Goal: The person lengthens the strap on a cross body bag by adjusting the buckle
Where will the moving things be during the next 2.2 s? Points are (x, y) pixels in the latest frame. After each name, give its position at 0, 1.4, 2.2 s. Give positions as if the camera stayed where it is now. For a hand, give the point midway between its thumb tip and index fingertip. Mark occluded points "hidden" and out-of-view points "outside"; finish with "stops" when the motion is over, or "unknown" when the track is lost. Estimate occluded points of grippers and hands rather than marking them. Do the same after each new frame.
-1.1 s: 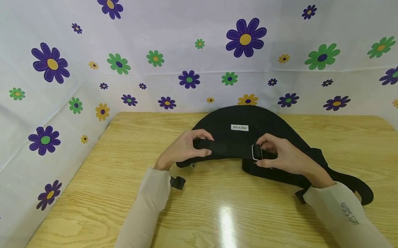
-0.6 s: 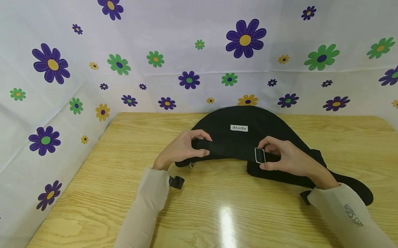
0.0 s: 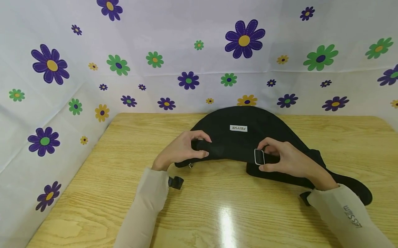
black crossbody bag strap with metal buckle: (240, 153) (244, 170) (243, 173)
left hand: (210, 148) (213, 168) (198, 177)
right hand: (258, 159) (266, 168) (284, 172)

